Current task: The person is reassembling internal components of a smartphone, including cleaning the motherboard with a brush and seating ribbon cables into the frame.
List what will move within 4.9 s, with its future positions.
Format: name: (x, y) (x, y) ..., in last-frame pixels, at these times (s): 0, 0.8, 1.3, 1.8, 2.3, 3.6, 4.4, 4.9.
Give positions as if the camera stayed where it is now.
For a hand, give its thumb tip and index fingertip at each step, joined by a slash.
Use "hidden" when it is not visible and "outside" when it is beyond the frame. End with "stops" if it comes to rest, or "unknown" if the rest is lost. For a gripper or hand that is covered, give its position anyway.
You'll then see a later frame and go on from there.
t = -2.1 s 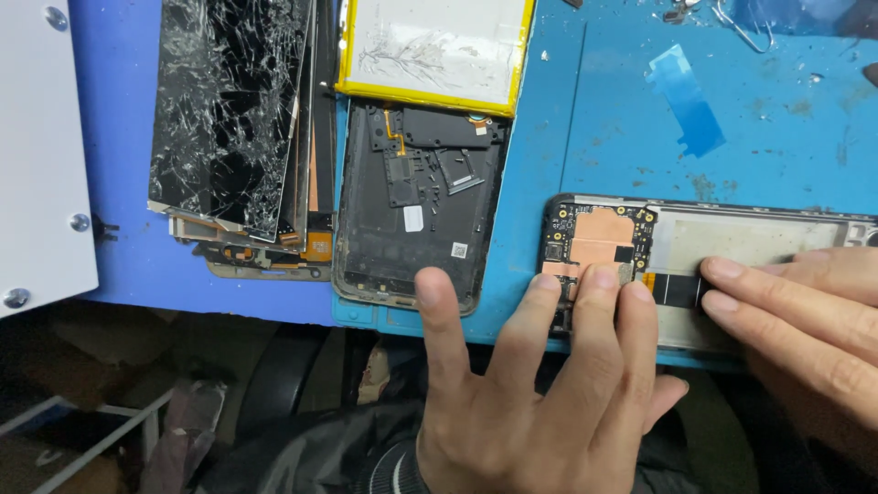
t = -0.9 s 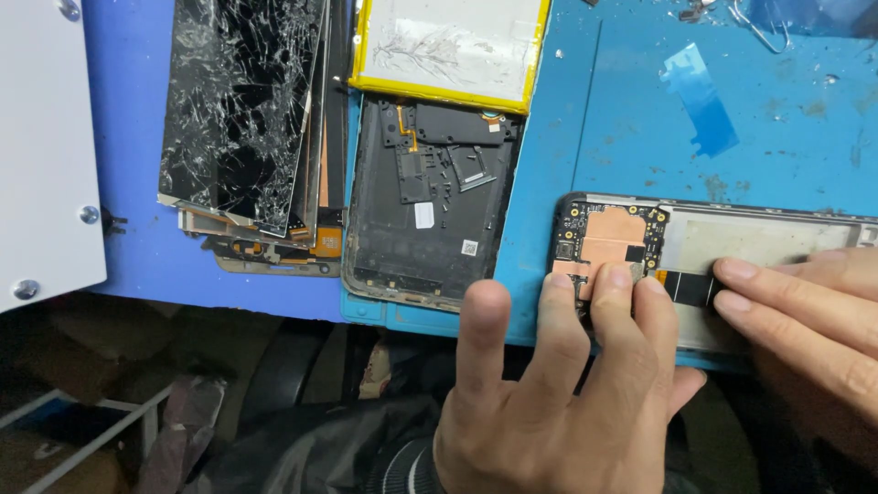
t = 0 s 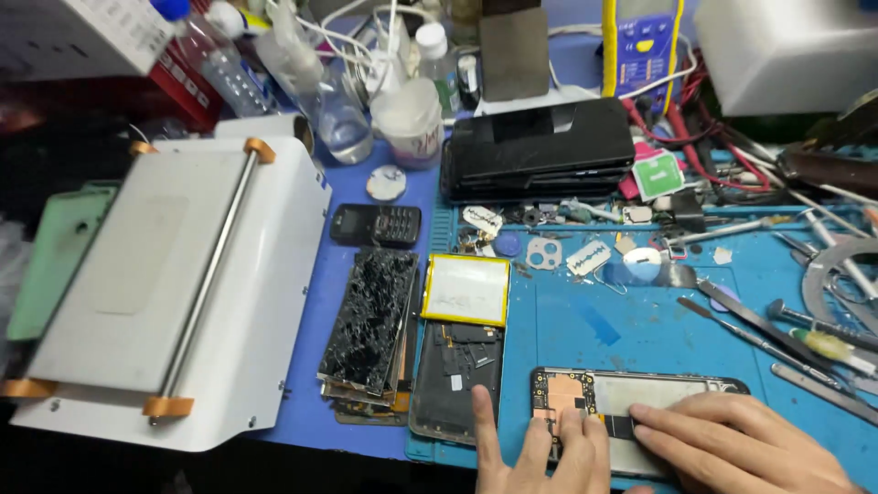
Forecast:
black ribbon cable: (621, 428) (619, 403) (620, 399) (619, 401) (618, 398) (621, 405) (618, 398) (616, 400)
left hand: (591, 425)/(598, 414) (640, 478)/(594, 408) (637, 470)/(596, 403) (644, 452)/(599, 392) (578, 399)/(593, 390) (595, 410)/(604, 398) (589, 412)/(603, 399) (588, 413)/(600, 402)
right hand: (680, 481)/(637, 434) (672, 445)/(635, 409) (673, 443)/(639, 407) (669, 445)/(637, 407) (669, 442)/(637, 408) (673, 452)/(636, 414) (671, 445)/(639, 406) (670, 443)/(634, 408)

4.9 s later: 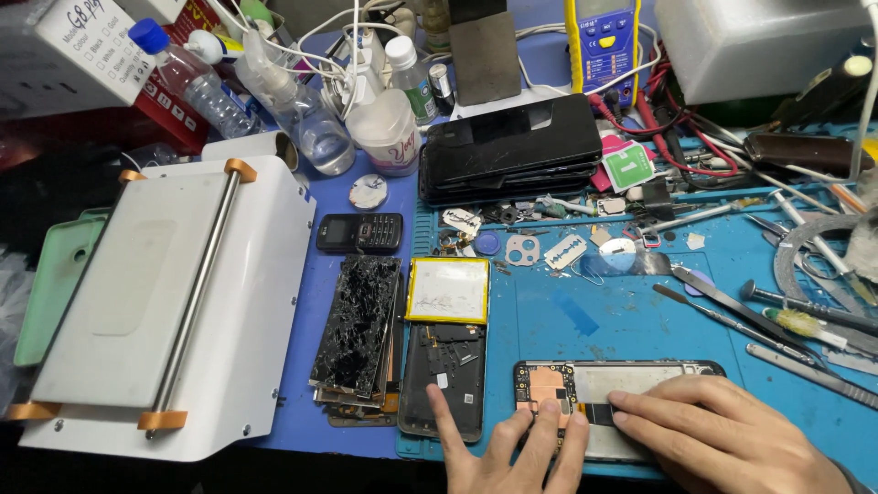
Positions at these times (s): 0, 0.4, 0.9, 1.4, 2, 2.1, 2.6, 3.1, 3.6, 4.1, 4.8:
black ribbon cable: (601, 414) (600, 411) (603, 415) (603, 415) (605, 417) (600, 422) (597, 427) (602, 430) (606, 425) (612, 422) (637, 422)
left hand: (574, 430)/(582, 417) (571, 447)/(577, 417) (573, 430)/(581, 411) (580, 437)/(584, 414) (549, 485)/(567, 409) (557, 493)/(568, 416) outside/(567, 418) (563, 460)/(571, 395) (576, 480)/(575, 414) (595, 445)/(594, 397) (628, 436)/(629, 409)
right hand: (658, 456)/(618, 421) (657, 454)/(618, 418) (660, 459)/(621, 424) (658, 458)/(621, 422) (655, 452)/(619, 419) (654, 459)/(615, 425) (648, 469)/(613, 431) (648, 462)/(618, 429) (655, 466)/(628, 434) (663, 454)/(632, 423) (658, 442)/(645, 405)

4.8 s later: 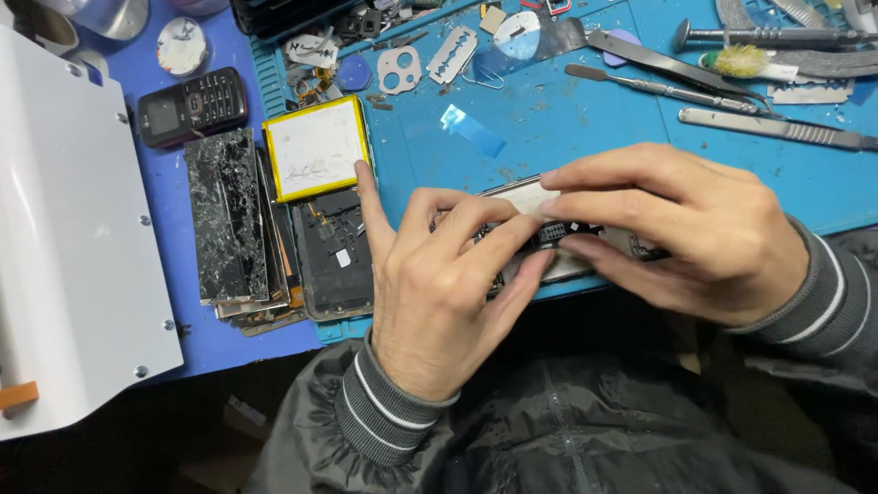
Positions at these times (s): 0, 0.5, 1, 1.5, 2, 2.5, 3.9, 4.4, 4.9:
black ribbon cable: (551, 232) (548, 225) (549, 227) (546, 227) (544, 228) hidden (526, 231) (541, 226) (534, 230)
left hand: (542, 252)/(539, 221) (540, 247)/(535, 213) (537, 246)/(534, 209) (538, 247)/(533, 212) (533, 250)/(529, 212) (527, 254)/(524, 214) (513, 308)/(479, 247) (506, 304)/(481, 236) (493, 307)/(481, 239)
right hand: (579, 246)/(558, 208) (584, 329)/(599, 228) (579, 314)/(586, 225) (569, 289)/(579, 209) (587, 305)/(565, 228) (538, 293)/(528, 225) (566, 295)/(537, 231) (551, 300)/(533, 238) (529, 309)/(514, 237)

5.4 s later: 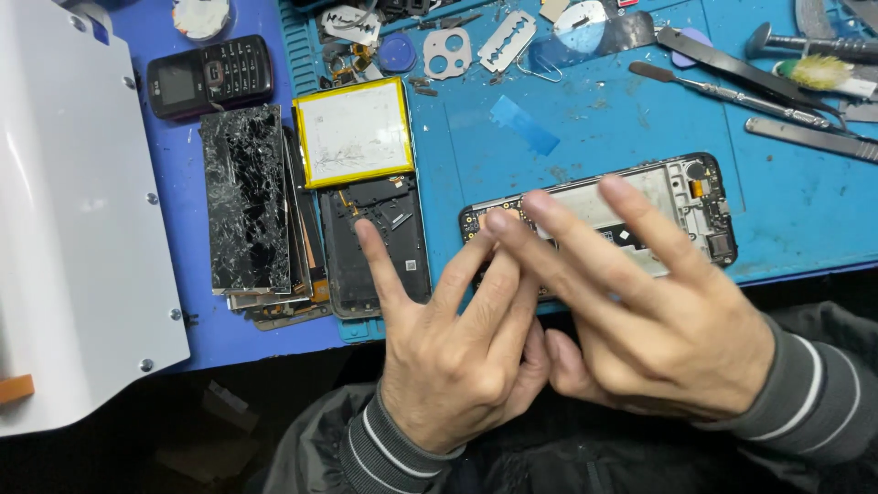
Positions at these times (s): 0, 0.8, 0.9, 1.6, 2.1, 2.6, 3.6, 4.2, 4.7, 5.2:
black ribbon cable: (612, 237) (616, 238) (595, 244) (594, 234) (593, 239) (593, 239) (593, 252) stops
left hand: (548, 326)/(539, 250) (535, 327)/(537, 243) (535, 328)/(540, 247) (534, 318)/(541, 278) (536, 315)/(538, 275) (546, 312)/(546, 268) (541, 318)/(543, 271) (557, 319)/(552, 274) (538, 324)/(545, 264) (582, 346)/(537, 270)
right hand: (552, 318)/(507, 229) (570, 340)/(554, 241) (582, 332)/(561, 252) (619, 285)/(554, 248) (711, 280)/(653, 224) (613, 308)/(549, 243) (740, 285)/(698, 227) (677, 294)/(633, 208) (800, 237)/(788, 221) (758, 242)/(747, 191)

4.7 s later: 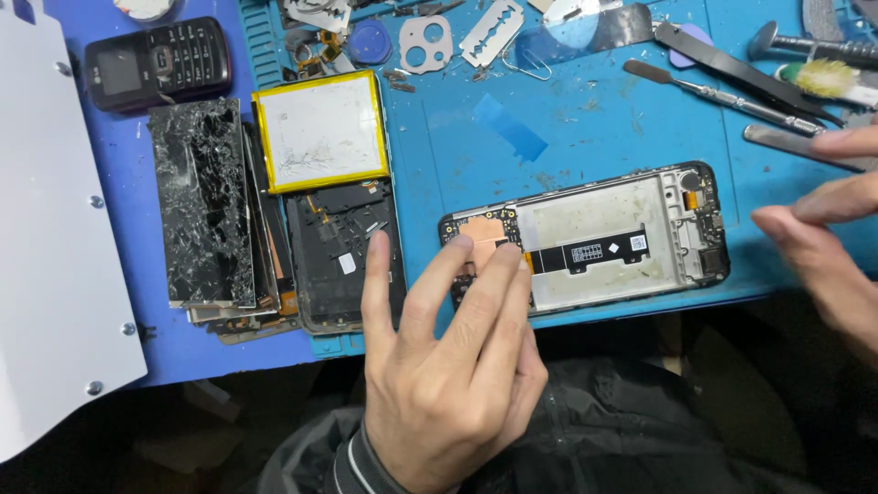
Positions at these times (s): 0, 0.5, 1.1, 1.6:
left hand: (518, 328)/(527, 265) (563, 353)/(517, 270) (510, 380)/(528, 269) (507, 336)/(525, 278)
right hand: (785, 227)/(774, 210) (749, 237)/(743, 183) (798, 225)/(794, 169) (820, 260)/(829, 200)

